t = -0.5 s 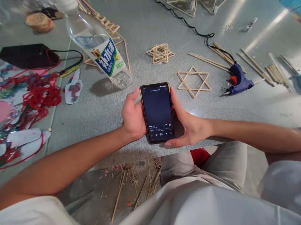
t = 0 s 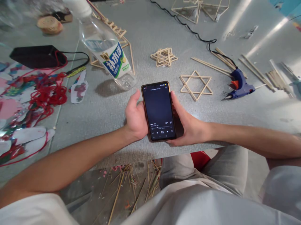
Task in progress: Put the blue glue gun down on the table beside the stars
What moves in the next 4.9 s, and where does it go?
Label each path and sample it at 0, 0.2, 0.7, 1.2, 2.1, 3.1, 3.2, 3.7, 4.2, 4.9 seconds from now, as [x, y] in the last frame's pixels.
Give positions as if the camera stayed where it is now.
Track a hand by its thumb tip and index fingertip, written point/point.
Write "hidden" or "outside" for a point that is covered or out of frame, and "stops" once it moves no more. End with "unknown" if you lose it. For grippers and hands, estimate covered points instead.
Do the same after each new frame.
left hand: [139, 89]/[161, 95] [145, 89]/[164, 94] [145, 90]/[165, 92] [146, 90]/[166, 91] [145, 90]/[166, 91] [153, 93]/[165, 93] [153, 93]/[165, 94] [154, 97]/[166, 97] stops
right hand: [166, 144]/[173, 88] [165, 140]/[173, 86] [170, 136]/[173, 89] [172, 135]/[172, 89] [171, 140]/[175, 87] [172, 137]/[172, 87] [171, 136]/[171, 87] [168, 122]/[169, 84] [169, 117]/[168, 84] [167, 124]/[169, 84]

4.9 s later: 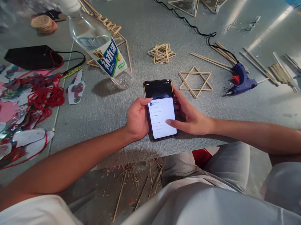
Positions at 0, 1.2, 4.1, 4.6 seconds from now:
left hand: [152, 96]/[163, 96] [152, 99]/[164, 94] [151, 102]/[161, 97] [151, 103]/[157, 99]
right hand: [166, 123]/[166, 82] [168, 112]/[165, 83] [164, 125]/[162, 88] [167, 111]/[161, 89]

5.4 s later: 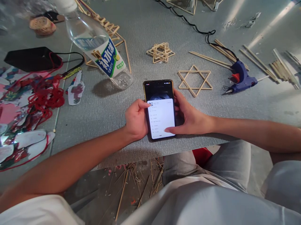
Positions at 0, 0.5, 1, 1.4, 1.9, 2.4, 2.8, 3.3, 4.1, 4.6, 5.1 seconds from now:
left hand: [149, 102]/[155, 100] [150, 103]/[146, 105] [149, 100]/[155, 99] [148, 95]/[161, 90] [148, 93]/[162, 96] [155, 99]/[165, 99] [151, 97]/[164, 93] [149, 97]/[162, 92] [150, 97]/[163, 87] [150, 98]/[161, 94] [149, 98]/[157, 95]
right hand: [164, 133]/[163, 85] [168, 107]/[162, 90] [171, 104]/[163, 90] [170, 106]/[162, 91] [170, 106]/[162, 91] [169, 105]/[162, 91] [170, 105]/[162, 91] [169, 110]/[165, 84] [163, 134]/[168, 80] [165, 134]/[166, 82] [165, 138]/[168, 82]

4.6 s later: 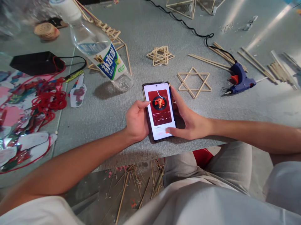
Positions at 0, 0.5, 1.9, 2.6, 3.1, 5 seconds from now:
black smartphone: [159, 111] [159, 110] [160, 111] [160, 112] [166, 118] [162, 115]
left hand: [150, 100]/[161, 96] [150, 100]/[158, 96] [149, 99]/[162, 94] [150, 100]/[163, 97] [157, 105]/[167, 105] [152, 104]/[162, 102]
right hand: [165, 134]/[166, 83] [165, 138]/[167, 84] [168, 126]/[166, 83] [173, 107]/[165, 90] [173, 91]/[178, 99] [174, 101]/[168, 93]

